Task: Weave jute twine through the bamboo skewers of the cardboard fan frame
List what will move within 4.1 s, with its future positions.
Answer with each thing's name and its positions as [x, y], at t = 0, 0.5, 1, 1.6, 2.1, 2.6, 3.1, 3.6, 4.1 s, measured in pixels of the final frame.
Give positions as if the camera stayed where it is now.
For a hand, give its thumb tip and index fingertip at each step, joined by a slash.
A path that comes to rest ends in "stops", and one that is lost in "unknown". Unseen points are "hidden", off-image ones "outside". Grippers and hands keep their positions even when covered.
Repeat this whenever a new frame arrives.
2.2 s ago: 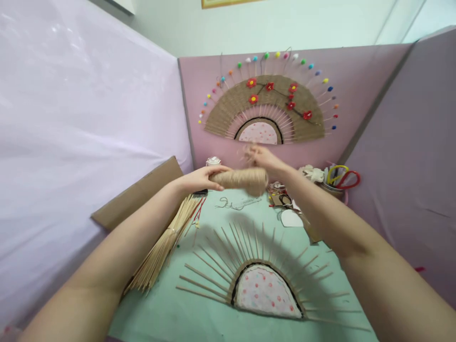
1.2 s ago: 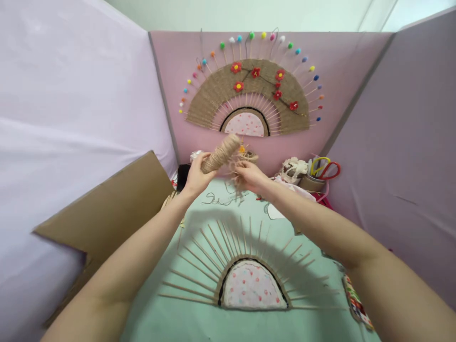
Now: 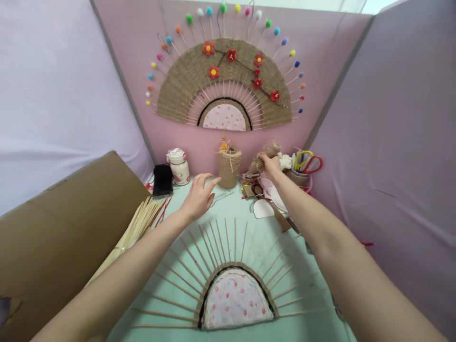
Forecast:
thin spool of jute twine: [272, 151] [252, 170] stops
long loose strand of jute twine: [232, 158] [232, 158] [232, 158] [227, 158] [221, 160] [228, 156] [223, 128] [228, 158] [222, 169]
short twine scrap: [192, 203] [192, 203] [206, 200] [199, 197] hidden hidden hidden hidden hidden
left hand: [211, 192]/[220, 178] [199, 197]/[201, 186] [208, 201]/[207, 199] [200, 196]/[197, 189] [251, 209]/[257, 209] [233, 146]/[228, 146] [216, 115]/[217, 117] [215, 151]/[208, 149] [221, 143]/[211, 145]

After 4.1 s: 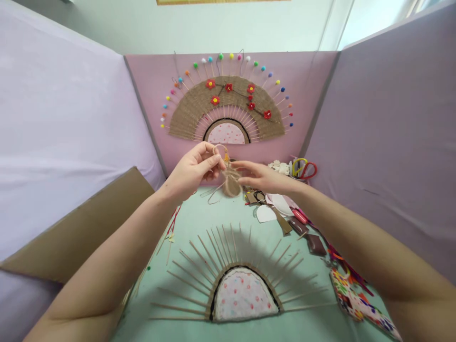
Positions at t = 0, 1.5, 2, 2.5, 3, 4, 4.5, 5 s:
thick spool of jute twine: [232, 182] [232, 182] [232, 182] [232, 178] [230, 178] [214, 169] [194, 196] [200, 211]
long loose strand of jute twine: [225, 175] [221, 230] [249, 223] [253, 224] [256, 231] [224, 241] [247, 208] [259, 190]
left hand: [223, 156]/[216, 158] [206, 170]/[208, 175] [230, 175]/[238, 167] [243, 162]/[238, 157] [234, 167]/[227, 169] [193, 179]/[192, 184] [161, 204]/[162, 212] [160, 210]/[160, 220]
right hand: [238, 180]/[230, 167] [312, 136]/[298, 142] [277, 161]/[275, 164] [271, 171]/[269, 175] [273, 175]/[270, 178] [202, 204]/[202, 205] unknown

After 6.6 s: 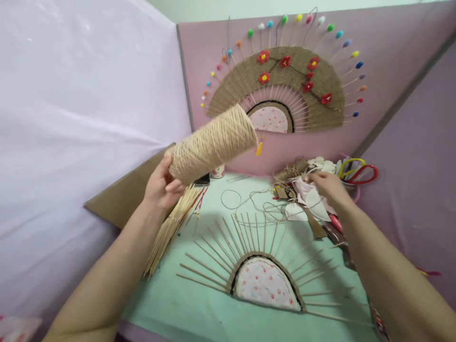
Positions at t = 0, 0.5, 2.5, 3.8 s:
thick spool of jute twine: [212, 145] [229, 186] [272, 155] [261, 157]
long loose strand of jute twine: [260, 204] [266, 224] [249, 217] [261, 218]
left hand: [176, 154]/[178, 163] [187, 166]/[182, 175] [214, 155]/[218, 170] [201, 153]/[204, 165]
right hand: [314, 173]/[311, 178] [288, 162]/[271, 164] [251, 177]/[235, 186] [274, 168]/[242, 183]

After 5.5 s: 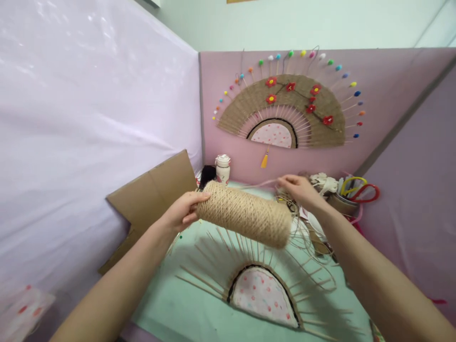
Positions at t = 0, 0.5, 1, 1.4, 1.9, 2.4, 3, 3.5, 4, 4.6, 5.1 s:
thick spool of jute twine: [244, 215] [207, 201] [257, 174] [235, 202] [237, 180] [239, 170] [256, 170] [258, 168] [256, 173] [265, 172] [265, 172]
long loose strand of jute twine: [303, 233] [289, 234] [274, 236] [296, 234] [273, 230] [277, 229] [282, 226] [278, 217] [278, 214] [280, 224] [283, 218]
left hand: [212, 193]/[202, 205] [194, 188]/[177, 198] [216, 169]/[213, 181] [201, 181]/[195, 191] [211, 187]/[203, 202] [206, 180]/[201, 194] [216, 159]/[214, 169] [256, 161]/[246, 166] [264, 167]/[257, 163] [261, 222]/[263, 214] [278, 207]/[275, 206]

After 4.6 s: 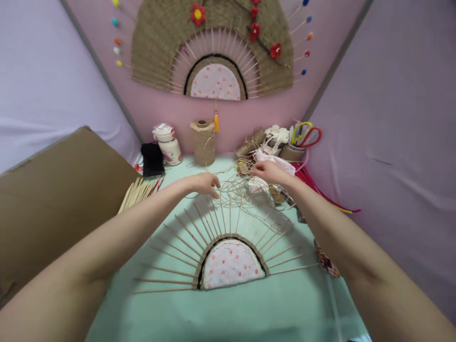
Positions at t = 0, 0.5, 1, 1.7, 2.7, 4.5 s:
long loose strand of jute twine: [239, 193] [241, 186] [243, 177] [268, 96] [219, 59] outside
left hand: [219, 198]/[220, 188] [234, 175]/[231, 176] [257, 159]/[252, 157] [278, 131]/[275, 119] [229, 54]/[237, 51] outside
right hand: [249, 172]/[258, 177] [253, 172]/[260, 176] [252, 178]/[257, 182] [260, 72]/[266, 91] [296, 170]/[296, 170] [437, 59]/[423, 74]

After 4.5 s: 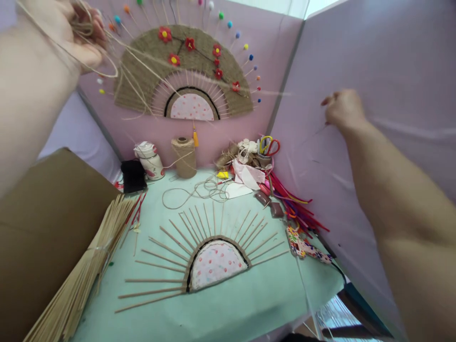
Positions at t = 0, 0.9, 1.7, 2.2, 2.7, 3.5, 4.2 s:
long loose strand of jute twine: [89, 33] [98, 89] [105, 59] [105, 29] [78, 38] [162, 108] [169, 175]
left hand: [77, 15]/[92, 7] [115, 85]/[119, 90] [122, 45]/[124, 51] [117, 3]/[116, 4] [77, 12]/[75, 14] [167, 99]/[171, 101] [139, 187]/[141, 180]
right hand: [326, 99]/[325, 107] [258, 178]/[262, 176] unknown

